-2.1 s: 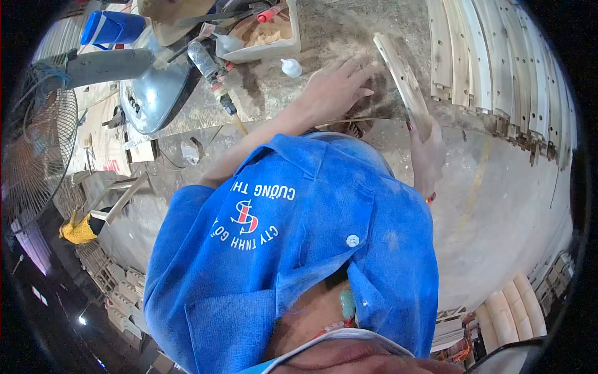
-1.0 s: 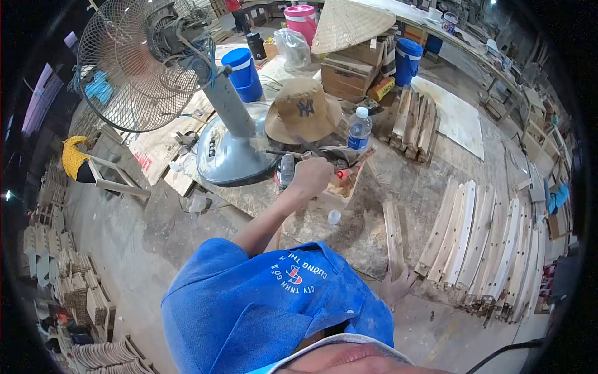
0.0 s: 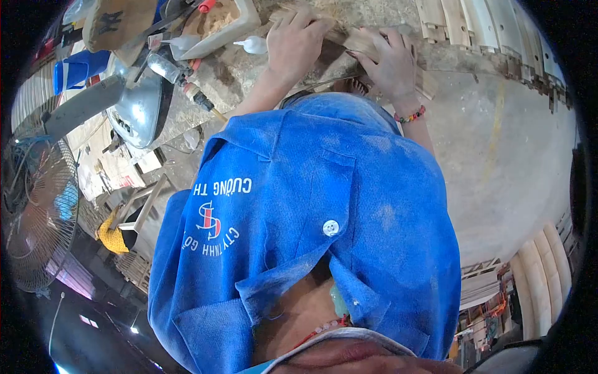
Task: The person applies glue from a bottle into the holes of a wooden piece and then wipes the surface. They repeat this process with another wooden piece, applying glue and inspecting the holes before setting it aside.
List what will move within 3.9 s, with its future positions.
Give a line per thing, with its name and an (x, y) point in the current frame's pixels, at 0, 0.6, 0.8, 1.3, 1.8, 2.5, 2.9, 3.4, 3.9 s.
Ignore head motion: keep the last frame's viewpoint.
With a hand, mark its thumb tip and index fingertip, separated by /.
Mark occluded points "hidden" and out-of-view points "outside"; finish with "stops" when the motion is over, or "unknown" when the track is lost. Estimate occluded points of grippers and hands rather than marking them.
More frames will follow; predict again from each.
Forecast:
left hand: (325, 30)/(326, 25) (315, 55)/(326, 19) (311, 55)/(324, 17) (298, 56)/(308, 15) (296, 53)/(303, 11) (299, 52)/(313, 13) (302, 49)/(316, 13) (335, 35)/(331, 2) (327, 32)/(311, 1)
right hand: (356, 53)/(362, 32) (354, 52)/(361, 29) (355, 51)/(360, 29) (354, 52)/(361, 28) (362, 55)/(371, 33) (364, 58)/(374, 37) stops

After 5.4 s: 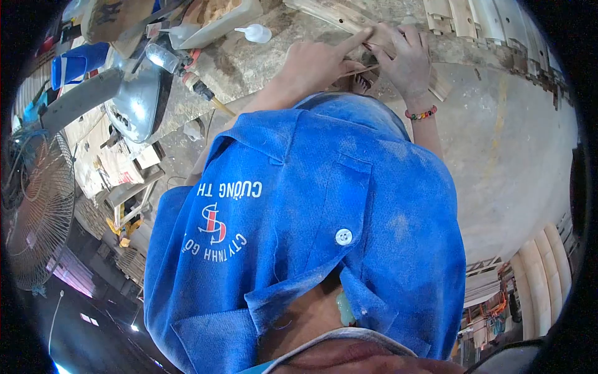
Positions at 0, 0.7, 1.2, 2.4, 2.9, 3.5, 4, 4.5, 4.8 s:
curved wooden slat with holes: (370, 30) (380, 35) (383, 36) (385, 39) (390, 40) (388, 39) (386, 40) (374, 32) (373, 30)
left hand: (364, 66)/(368, 31) (350, 58)/(354, 24) (362, 43)/(356, 6) (355, 30)/outside (385, 68)/(383, 24) (391, 75)/(379, 29) (389, 75)/(377, 32) (260, 53)/(241, 46) (280, 37)/(254, 33)
right hand: (375, 46)/(381, 26) (387, 52)/(397, 33) (388, 52)/(395, 32) (387, 53)/(397, 32) (390, 53)/(396, 33) (391, 54)/(396, 34) (392, 54)/(395, 32) (376, 49)/(374, 20) (377, 63)/(378, 31)

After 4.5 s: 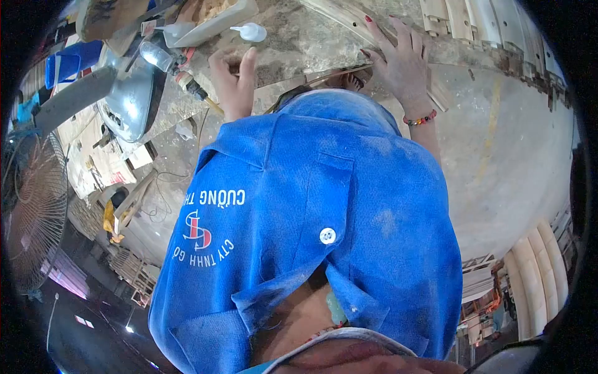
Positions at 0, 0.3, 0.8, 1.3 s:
curved wooden slat with holes: (370, 33) (370, 31) (387, 40) (395, 48)
small white glue bottle: (250, 33) (252, 30) (322, 31) (337, 24)
left hand: (254, 52)/(235, 45) (275, 36)/(249, 32) (334, 50)/(316, 21) (347, 31)/(321, 15)
right hand: (371, 49)/(370, 20) (372, 63)/(373, 31) (420, 81)/(440, 64) (456, 112)/(461, 109)

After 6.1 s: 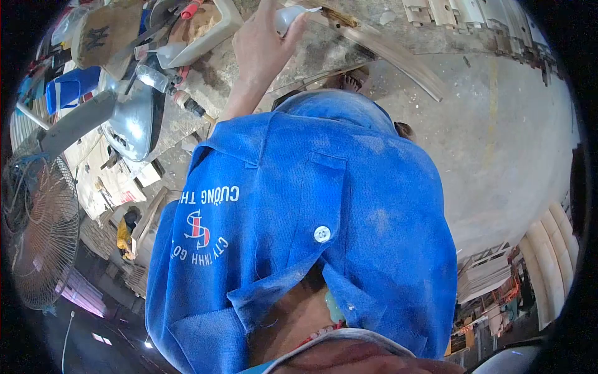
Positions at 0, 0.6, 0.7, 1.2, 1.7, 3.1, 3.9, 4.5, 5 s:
curved wooden slat with holes: (369, 40) (369, 40) (369, 40) (380, 43) (379, 43) (362, 15) (377, 30) (383, 35) (363, 30)
small white glue bottle: (292, 17) (259, 30) (256, 35) (245, 45) (245, 44) (244, 45) (244, 45) (245, 46) (237, 45)
left hand: (301, 20)/(273, 16) (261, 32)/(252, 33) (258, 40)/(248, 37) (260, 50)/(240, 36) (262, 49)/(240, 35) (262, 49)/(242, 36) (261, 48)/(242, 38) (260, 48)/(242, 43) (288, 74)/(282, 62)
right hand: (391, 123)/(395, 124) (430, 108)/(425, 104) (442, 105)/(437, 99) (457, 83)/(447, 73) (436, 82)/(447, 65) (399, 73)/(412, 53) (405, 75)/(408, 62) (420, 68)/(399, 67) (368, 47)/(366, 52)

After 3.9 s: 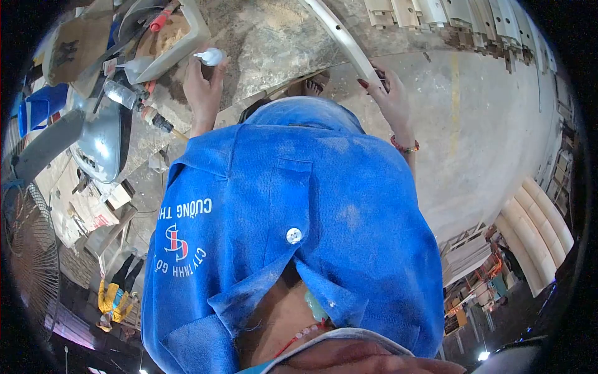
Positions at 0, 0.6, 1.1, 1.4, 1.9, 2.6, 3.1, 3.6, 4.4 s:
curved wooden slat with holes: (341, 36) (347, 41) (327, 37) (325, 35) (320, 34) stops
left hand: (228, 59)/(209, 49) (227, 59)/(208, 54) (254, 84)/(248, 72) (276, 11)/(269, 7) (266, 18)/(263, 16) (275, 24)/(288, 7) (272, 18)/(288, 3) (269, 18)/outside (271, 24)/(294, 0)
right hand: (368, 76)/(370, 64) (383, 69)/(362, 69) (333, 53)/(330, 57) (324, 52)/(327, 52) stops

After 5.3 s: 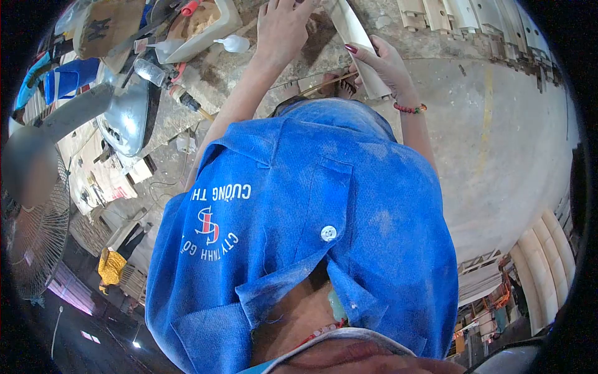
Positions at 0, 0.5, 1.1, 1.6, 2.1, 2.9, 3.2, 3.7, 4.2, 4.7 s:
small white glue bottle: (235, 43) (235, 43) (235, 43) (235, 41) (275, 10) (283, 3) (277, 4) (252, 37) (228, 53) (227, 54)
left hand: (301, 16)/outside (299, 19)/outside (291, 45)/(294, 35) (252, 49)/(224, 45) (284, 14)/outside outside outside/(269, 1) (259, 49)/(246, 31) (247, 54)/(218, 46) (249, 54)/(214, 46)
right hand: (352, 47)/(354, 48) (351, 50)/(355, 48) (353, 48)/(355, 48) (352, 47)/(353, 46) (357, 44)/(355, 47) (357, 42)/(360, 49) (359, 41)/(356, 47) (375, 31)/(354, 49) (368, 47)/(363, 35) (360, 47)/(349, 48)

